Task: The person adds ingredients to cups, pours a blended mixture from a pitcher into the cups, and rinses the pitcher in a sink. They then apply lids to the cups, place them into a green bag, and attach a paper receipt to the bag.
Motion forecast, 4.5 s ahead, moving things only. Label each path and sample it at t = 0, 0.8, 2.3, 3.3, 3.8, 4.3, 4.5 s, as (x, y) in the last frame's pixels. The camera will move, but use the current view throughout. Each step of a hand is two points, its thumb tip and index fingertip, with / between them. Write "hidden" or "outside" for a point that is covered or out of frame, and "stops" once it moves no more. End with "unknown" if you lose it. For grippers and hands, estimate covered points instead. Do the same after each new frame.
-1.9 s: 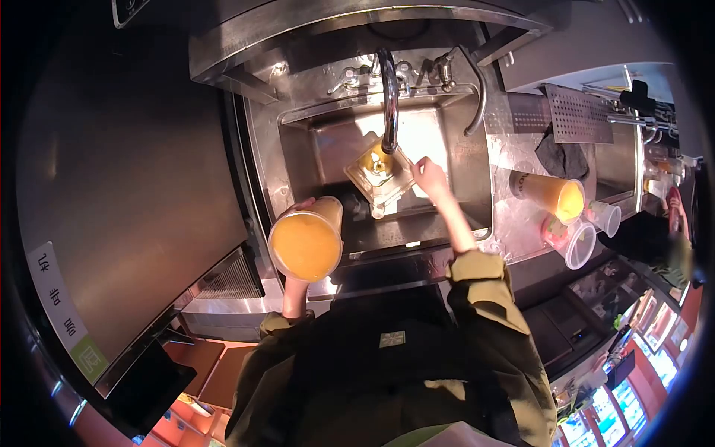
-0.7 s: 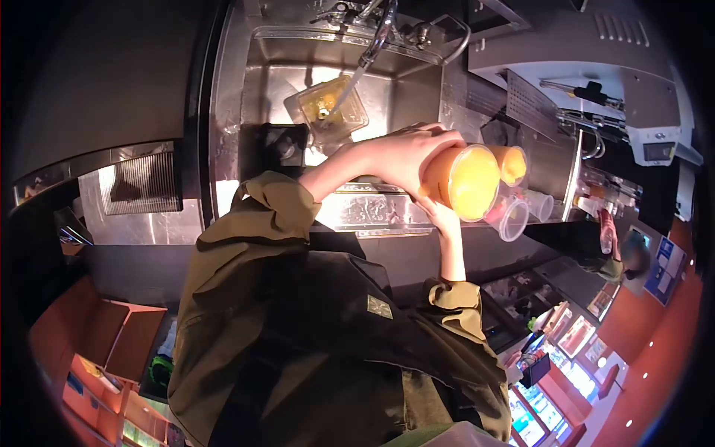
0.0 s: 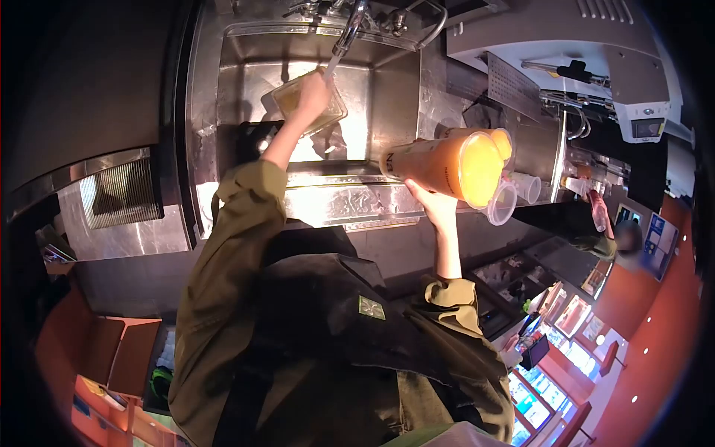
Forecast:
clear blender pitcher: (306, 103) (300, 95) (340, 106) hidden hidden hidden hidden
cup of smooth orange drink: (449, 167) (416, 120) (497, 278) (390, 419) (324, 443) (313, 445) (313, 443)
cup of orange drink with lumpy top: (500, 144) (500, 144) (500, 144) (458, 329) (368, 438) (337, 443) (338, 435)
left hand: (331, 75)/(326, 81) (387, 84)/(395, 73) (392, 142)/(384, 116) (442, 326)/(478, 322) (358, 434)/(373, 436) (332, 437)/(342, 442) (330, 429)/(343, 432)
right hand: (404, 184)/(416, 161) (372, 150)/(390, 129) (450, 269)/(478, 249) (382, 397)/(386, 398) (325, 430)/(321, 430) (315, 432)/(312, 432) (312, 431)/(309, 434)

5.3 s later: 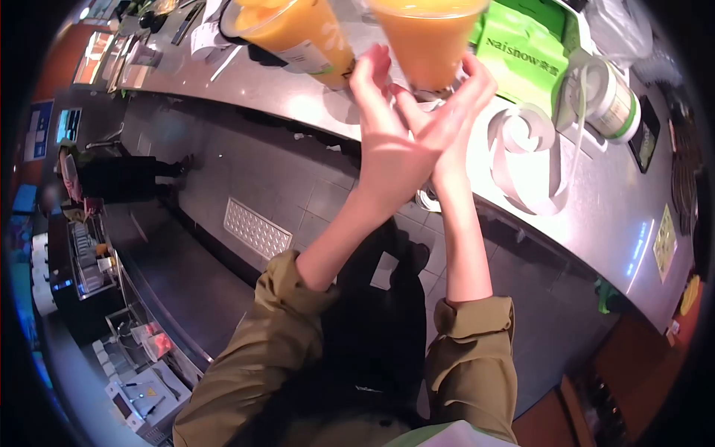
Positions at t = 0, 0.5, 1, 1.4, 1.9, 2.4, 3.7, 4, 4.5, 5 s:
cup of smooth orange drink: (427, 39) (424, 16) outside stops
round white paper sheet: hidden hidden hidden hidden hidden (637, 51) outside outside outside outside
round white paper sheet: hidden hidden hidden hidden hidden hidden (100, 285) (93, 130) (328, 19) (317, 17)
left hand: (451, 112)/(375, 51) (458, 79)/(427, 28) (413, 110)/(372, 65) (245, 215)/(241, 217) unknown
right hand: (406, 87)/(468, 54) (417, 86)/(460, 44) (415, 111)/(467, 83) unknown

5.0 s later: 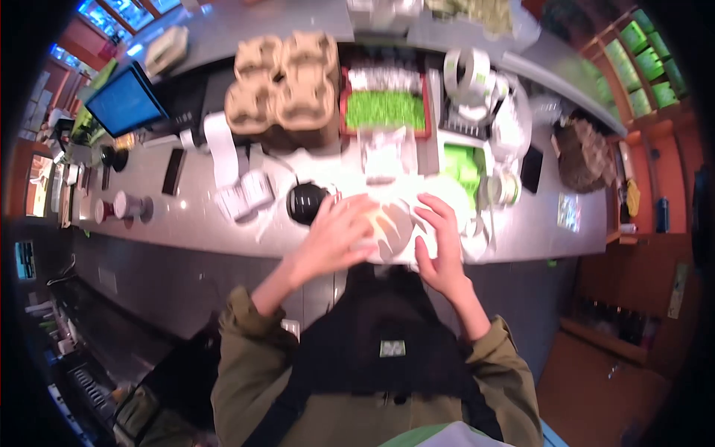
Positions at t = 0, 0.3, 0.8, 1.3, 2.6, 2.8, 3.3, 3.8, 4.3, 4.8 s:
clear plastic dome lid: hidden hidden hidden hidden (437, 206) (440, 206) (440, 204) (441, 204) (454, 204) (452, 207)
left hand: (370, 246)/(364, 233) (363, 260)/(362, 247) (325, 293)/(326, 290) (347, 300)/(350, 294) (431, 278)/(433, 272) (421, 239)/(422, 229) (419, 231)/(424, 225) (425, 226)/(420, 220) (434, 224)/(431, 216) (452, 228)/(435, 224)
right hand: (417, 239)/(418, 211) outside outside outside (439, 233)/(423, 190) (440, 231)/(425, 194) (443, 230)/(427, 195) (438, 229)/(425, 196) (450, 241)/(435, 216) (468, 220)/(444, 210)

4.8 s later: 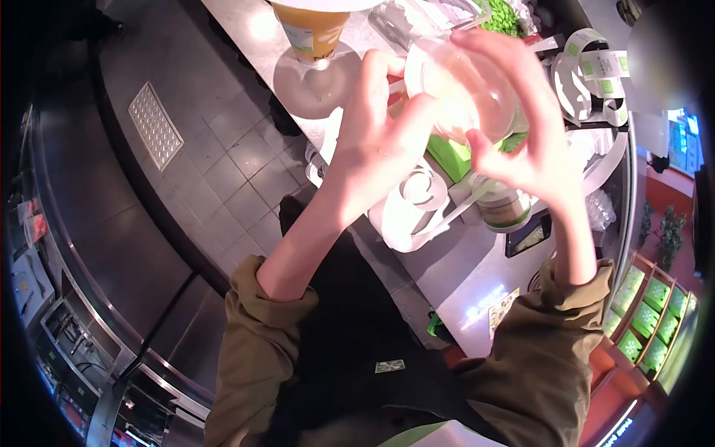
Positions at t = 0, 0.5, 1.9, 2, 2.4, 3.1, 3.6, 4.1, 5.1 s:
cup of smooth orange drink: (449, 95) (455, 100) (458, 101) (451, 97) (464, 67) stops
round white paper sheet: (452, 89) (460, 95) (460, 99) (454, 93) (475, 74) stops
round white paper sheet: (330, 3) (330, 3) (330, 3) (330, 3) (330, 3) (330, 3) (330, 3) outside outside
clear plastic dome lid: (467, 89) (474, 92) (473, 94) (467, 90) (480, 70) stops
left hand: (438, 105)/(414, 73) (447, 109)/(424, 77) (452, 134)/(453, 43) (460, 136)/(454, 40) (456, 155)/(461, 14) unknown
right hand: (475, 133)/(466, 42) (468, 91)/(464, 38) (477, 99)/(479, 50) (477, 94)/(483, 48) (599, 44)/(606, 8) unknown

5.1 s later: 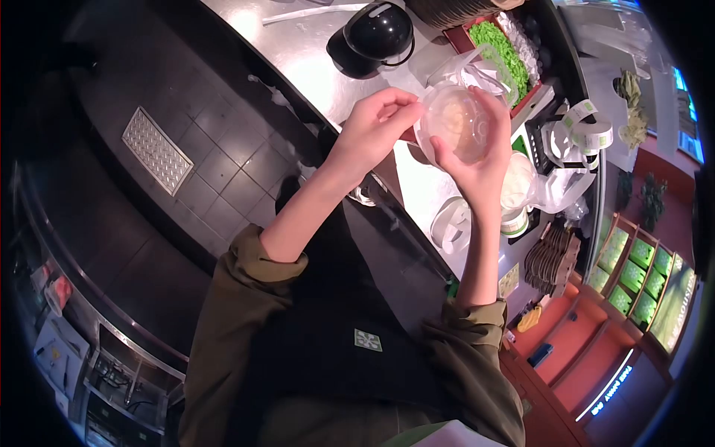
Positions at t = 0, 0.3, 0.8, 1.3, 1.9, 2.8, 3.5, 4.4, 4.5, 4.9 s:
cup of smooth orange drink: (512, 181) (512, 181) (512, 181) (512, 181) (512, 181) (512, 181) (495, 199) outside outside (334, 11)
cup of orange drink with lumpy top: (447, 124) (442, 122) (422, 139) (420, 129) (445, 112) (455, 68) (446, 72) stops
round white paper sheet: (515, 180) (515, 180) (515, 180) (515, 180) (515, 180) (515, 180) (500, 197) outside outside outside
round white paper sheet: (449, 123) (447, 121) (443, 136) (452, 129) (450, 109) (479, 72) (473, 68) stops
clear plastic dome lid: (517, 180) (517, 180) (517, 180) (517, 180) (517, 180) (517, 180) (500, 196) outside outside outside
clear plastic dome lid: (458, 122) (455, 120) (472, 129) (486, 126) (459, 108) (477, 69) stops
left hand: (420, 110)/(423, 109) (436, 122)/(431, 94) (439, 136)/(428, 143) (441, 106)/(442, 93) (431, 114)/(465, 78) (486, 105)/(514, 54) (489, 224)/(527, 192) outside outside (322, 28)/outside
right hand: (434, 141)/(477, 91) (430, 132)/(475, 90) (428, 141)/(472, 94) (442, 131)/(481, 98) (473, 112)/(486, 88) (470, 262)/(498, 256) (472, 211)/(494, 186) (335, 27)/outside (342, 26)/outside (376, 29)/outside

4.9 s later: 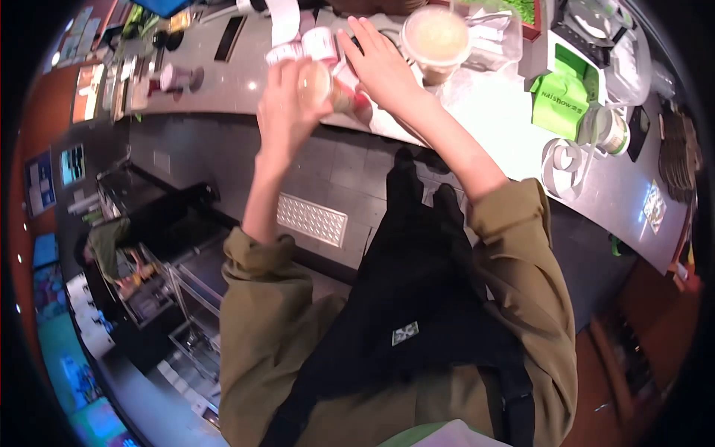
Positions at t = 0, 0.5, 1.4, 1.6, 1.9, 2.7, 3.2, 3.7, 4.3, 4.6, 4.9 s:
cup of smooth orange drink: (321, 88) hidden hidden hidden (320, 70) stops
round white paper sheet: (312, 85) hidden hidden hidden (301, 61) stops
clear plastic dome lid: (309, 84) hidden hidden hidden (299, 59) stops
green bag with black handles: hidden hidden (448, 201) (444, 244) (429, 367) (390, 371) (431, 350) (369, 357) (433, 278) (457, 211) (493, 203)
left hand: (326, 100)/(309, 60) (307, 160)/(303, 154) (446, 208)/(448, 195) (440, 261)/(446, 236) (432, 380)/(427, 345) (356, 395)/(346, 407) (393, 348)/(401, 335) (365, 349)/(373, 334) (432, 278)/(438, 258) (453, 252)/(456, 235) (472, 237)/(473, 221)
right hand: (362, 68)/(346, 34) (441, 149)/(453, 148) (446, 245)/(451, 241) (467, 291)/(465, 287) (431, 387)/(422, 374) (417, 380)/(411, 373) (390, 365)/(383, 362) (378, 390)/(363, 365) (547, 249)/(552, 187) (548, 149)/(530, 133) (558, 156)/(565, 102)

